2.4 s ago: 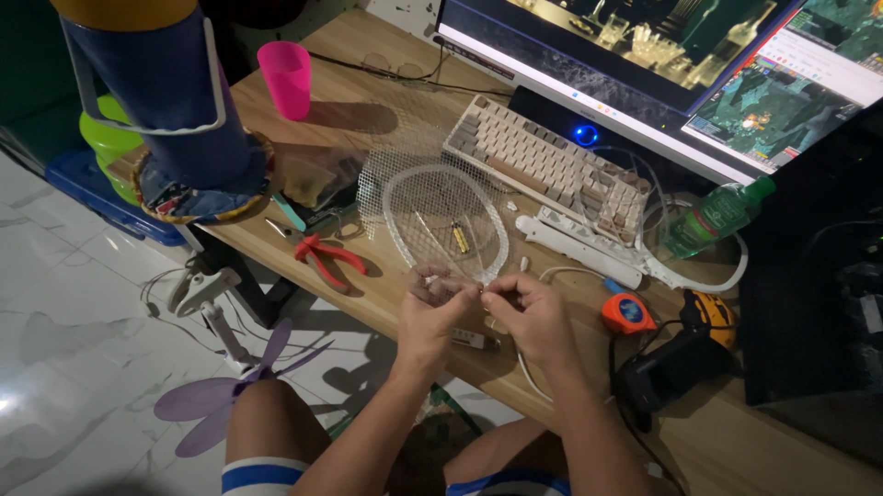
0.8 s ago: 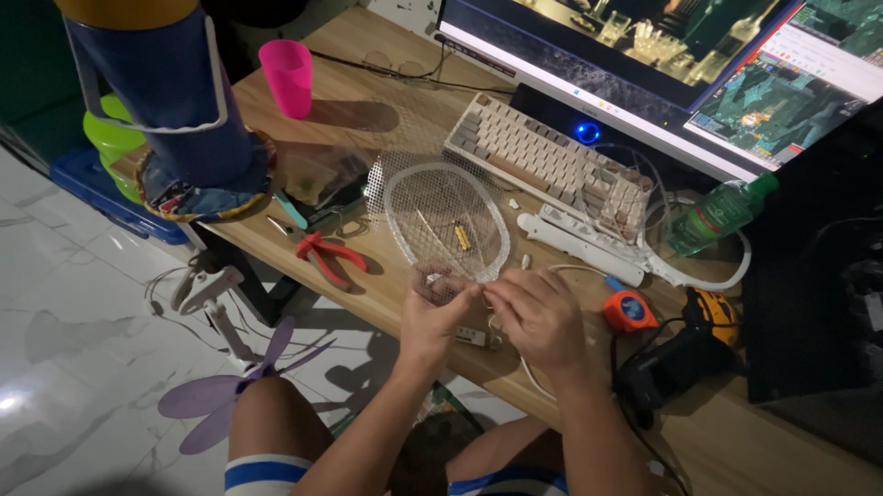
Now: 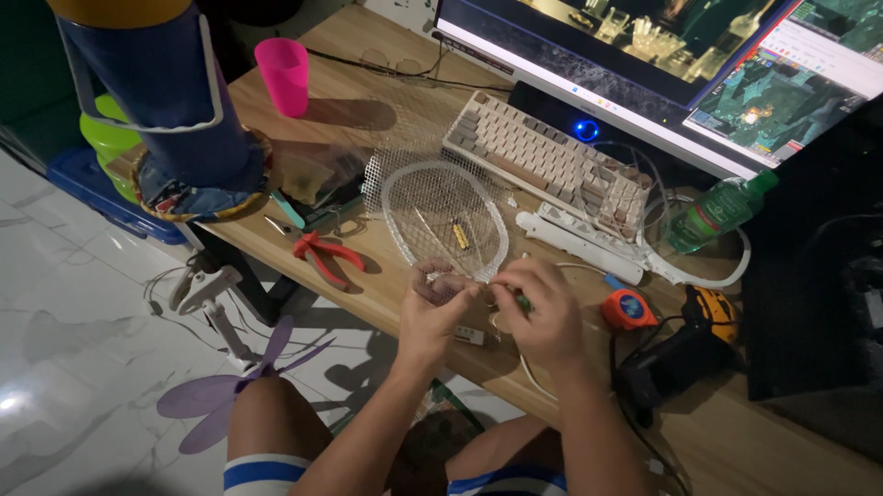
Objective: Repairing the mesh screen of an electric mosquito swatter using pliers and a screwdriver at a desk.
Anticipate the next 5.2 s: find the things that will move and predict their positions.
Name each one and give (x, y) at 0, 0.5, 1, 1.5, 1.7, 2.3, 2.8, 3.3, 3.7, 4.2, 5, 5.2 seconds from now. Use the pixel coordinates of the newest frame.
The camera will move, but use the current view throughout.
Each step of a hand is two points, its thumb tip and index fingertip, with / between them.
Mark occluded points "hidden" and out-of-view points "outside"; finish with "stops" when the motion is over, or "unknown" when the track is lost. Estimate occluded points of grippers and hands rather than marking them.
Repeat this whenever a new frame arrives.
left hand: (472, 290)/(450, 267) (473, 289)/(460, 273) (470, 286)/(448, 267) (474, 287)/(452, 267) (471, 285)/(447, 268) (472, 286)/(448, 270) (477, 288)/(452, 266) (477, 290)/(453, 271) (481, 292)/(456, 274) (486, 299)/(473, 280) (476, 296)/(455, 268) (477, 296)/(456, 268)
right hand: (496, 288)/(501, 279) (492, 297)/(497, 284) (484, 296)/(493, 289) (487, 296)/(492, 291) (487, 295)/(494, 289) (489, 290)/(493, 281) (493, 297)/(495, 287) (494, 300)/(500, 293) (496, 306)/(503, 299) (495, 302)/(500, 294) (492, 294)/(519, 245) (494, 292)/(521, 243)

